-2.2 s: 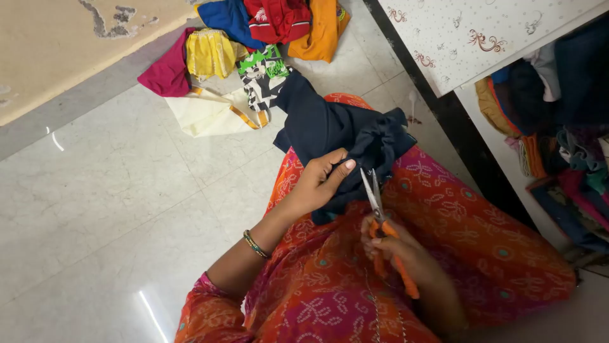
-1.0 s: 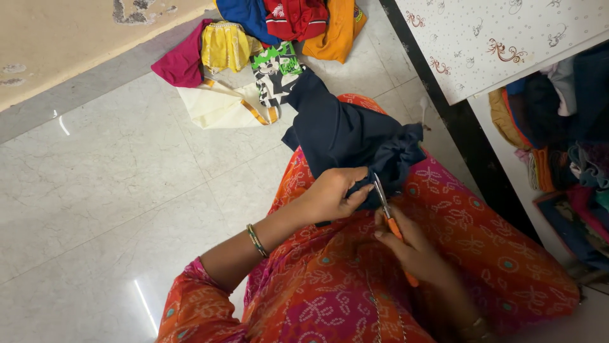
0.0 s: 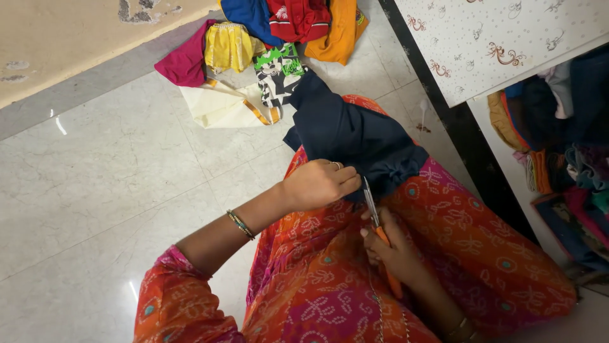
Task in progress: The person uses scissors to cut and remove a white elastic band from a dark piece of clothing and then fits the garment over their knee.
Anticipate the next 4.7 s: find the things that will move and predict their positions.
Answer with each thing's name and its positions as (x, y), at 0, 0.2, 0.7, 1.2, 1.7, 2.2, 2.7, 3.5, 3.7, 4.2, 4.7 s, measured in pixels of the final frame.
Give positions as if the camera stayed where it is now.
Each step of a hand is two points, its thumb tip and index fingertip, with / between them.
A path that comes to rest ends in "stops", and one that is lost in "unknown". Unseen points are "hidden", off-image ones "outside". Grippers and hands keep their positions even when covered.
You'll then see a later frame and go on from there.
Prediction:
orange-handled scissors: (376, 221) (377, 222) (412, 217) (424, 211) (433, 188) (407, 165) (424, 170) (392, 210) (391, 209) (386, 208) (429, 190)
left hand: (344, 189)/(353, 181) (341, 184)/(353, 177) (340, 149)/(343, 150) (349, 155)/(343, 165) (360, 166)/(357, 174) (362, 173)/(364, 173) (357, 169)/(361, 168) (359, 166)/(360, 163) (359, 171)/(362, 166) (358, 169)/(359, 173) (358, 165)/(357, 172)
right hand: (364, 233)/(364, 223) (363, 233)/(362, 226) (403, 229)/(397, 222) (405, 225)/(401, 196) (386, 189)/(403, 181) (370, 177)/(386, 162) (383, 181)/(397, 167) (386, 221)/(390, 226) (385, 221)/(400, 226) (379, 217)/(376, 220) (387, 190)/(402, 178)

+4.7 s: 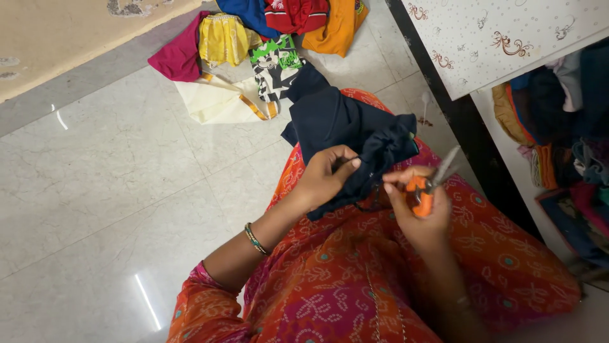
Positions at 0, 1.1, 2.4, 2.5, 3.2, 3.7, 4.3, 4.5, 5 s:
orange-handled scissors: (430, 186) (397, 141) (381, 209) (381, 209) (375, 198) stops
left hand: (358, 161)/(357, 168) (348, 162)/(347, 159) (353, 163)/(352, 146) (353, 165)/(351, 146) (349, 154)/(350, 148) (348, 155)/(350, 152) (350, 167)/(356, 153) (351, 166)/(357, 153) (353, 169)/(360, 157)
right hand: (388, 186)/(403, 174) (360, 158)/(377, 144) (376, 216)/(367, 223) (376, 217)/(368, 224) (370, 209)/(360, 206) (369, 205)/(373, 197) (366, 205)/(377, 210) (366, 203)/(373, 206) (368, 203)/(372, 204)

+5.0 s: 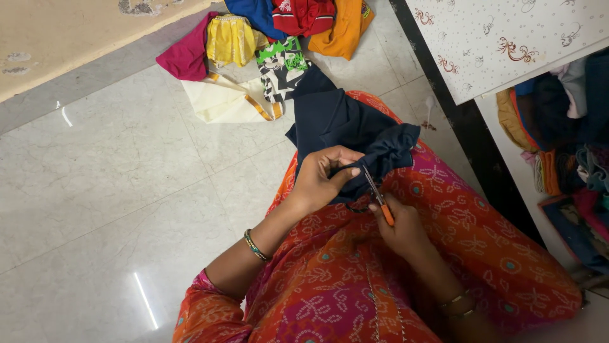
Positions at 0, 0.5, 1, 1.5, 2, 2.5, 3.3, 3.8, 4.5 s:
orange-handled scissors: (381, 200) (381, 204) (376, 201) (382, 202) (372, 200) (374, 195) (380, 206) (383, 216) (395, 212)
left hand: (357, 172)/(365, 160) (357, 168)/(365, 159) (357, 168)/(363, 163) (357, 162)/(356, 153) (340, 166)/(347, 158) (347, 158)/(347, 161) (348, 159)/(344, 158) (351, 170)/(350, 169) (351, 172)/(352, 170)
right hand: (371, 206)/(375, 207) (376, 212)/(367, 217) (367, 210)/(374, 222) (376, 211)/(365, 221) (365, 213)/(358, 216) (364, 205)/(366, 202) (371, 220)/(366, 215) (379, 230)/(368, 233) (388, 226)/(388, 226)

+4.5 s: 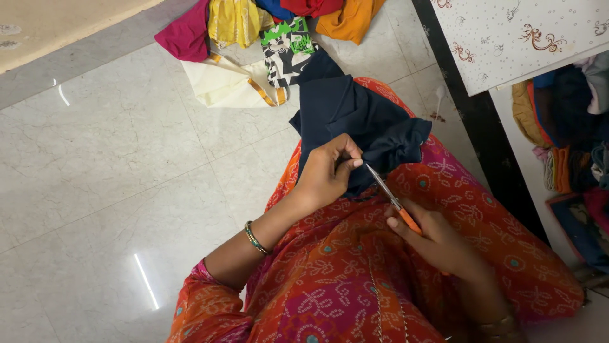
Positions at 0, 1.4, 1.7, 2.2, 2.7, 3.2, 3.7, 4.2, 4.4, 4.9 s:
orange-handled scissors: (397, 204) (489, 192) (479, 194) (416, 178) (412, 192) (403, 207) (394, 199) (384, 192) (397, 193) (402, 190)
dark navy garment: (353, 122) (355, 139) (351, 135) (349, 132) (349, 135) stops
left hand: (354, 161)/(355, 160) (357, 199)/(366, 195) (359, 176)/(356, 174) (368, 181)/(362, 174) (367, 174)/(369, 177) (364, 172)/(365, 179) (370, 172)/(368, 177) (364, 166)/(365, 178) (368, 166)/(366, 177) (376, 173)/(369, 177)
right hand: (390, 218)/(389, 218) (475, 197)/(445, 198) (417, 189)/(436, 186) (375, 184)/(394, 173) (377, 185)/(396, 179) (374, 184)/(391, 184) (374, 181)/(385, 181) (374, 185)/(379, 176) (377, 179)/(386, 175) (379, 180)/(389, 175)

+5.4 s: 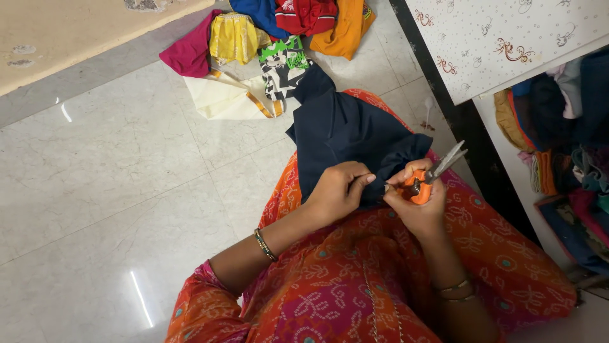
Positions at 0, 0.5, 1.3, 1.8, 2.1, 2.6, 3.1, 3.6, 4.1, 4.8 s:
orange-handled scissors: (428, 177) (417, 188) (422, 181) (398, 191) (384, 187) (393, 192) (409, 185) (409, 196) (387, 193) (402, 196)
white elastic band: hidden hidden (373, 188) (374, 188) (373, 187) (372, 184) (370, 187) (370, 190) (362, 179) (349, 169)
left hand: (372, 178)/(368, 179) (371, 171)/(365, 175) (358, 171)/(350, 152) (368, 177)/(372, 152) (365, 174)/(370, 150) (361, 165)/(363, 166) (366, 187)/(369, 179) (348, 181)/(372, 174) (362, 159)/(368, 156) (346, 167)/(350, 164)
right hand: (387, 189)/(404, 173) (375, 191)/(398, 179) (374, 189)/(394, 178) (376, 186)/(384, 181) (372, 190)/(380, 179) (373, 187)/(384, 181) (371, 191)/(389, 179) (369, 191)/(387, 185) (360, 184)/(376, 180) (395, 205)/(379, 210)

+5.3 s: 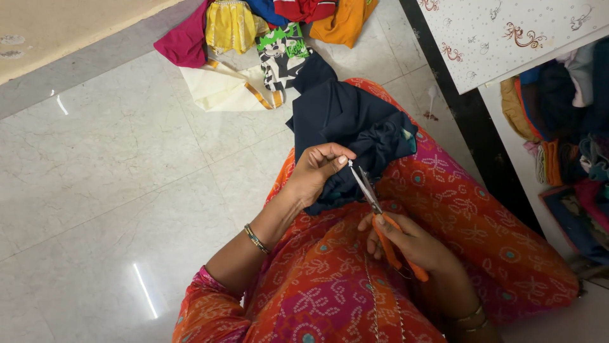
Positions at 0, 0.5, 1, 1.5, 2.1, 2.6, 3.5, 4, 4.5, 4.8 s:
white elastic band: (350, 163) (354, 166) (355, 171) (351, 178) (355, 176) (361, 185) (352, 182) (364, 183) (365, 185) (370, 182)
left hand: (347, 160)/(353, 159) (349, 161)/(356, 160) (348, 169)/(348, 148) (348, 178)/(344, 174) (349, 169)/(343, 174) (358, 170)/(355, 179) (357, 161)/(344, 176) (362, 163)/(359, 179) (358, 163)/(350, 182) (361, 158)/(352, 175)
right hand: (379, 216)/(363, 230) (381, 217)/(368, 231) (380, 216)/(368, 225) (372, 218)/(374, 226) (368, 218)/(374, 224) (370, 214)/(379, 206) (366, 223)/(369, 224) (364, 223)/(363, 225) (362, 219)/(360, 216) (363, 216)/(362, 218)

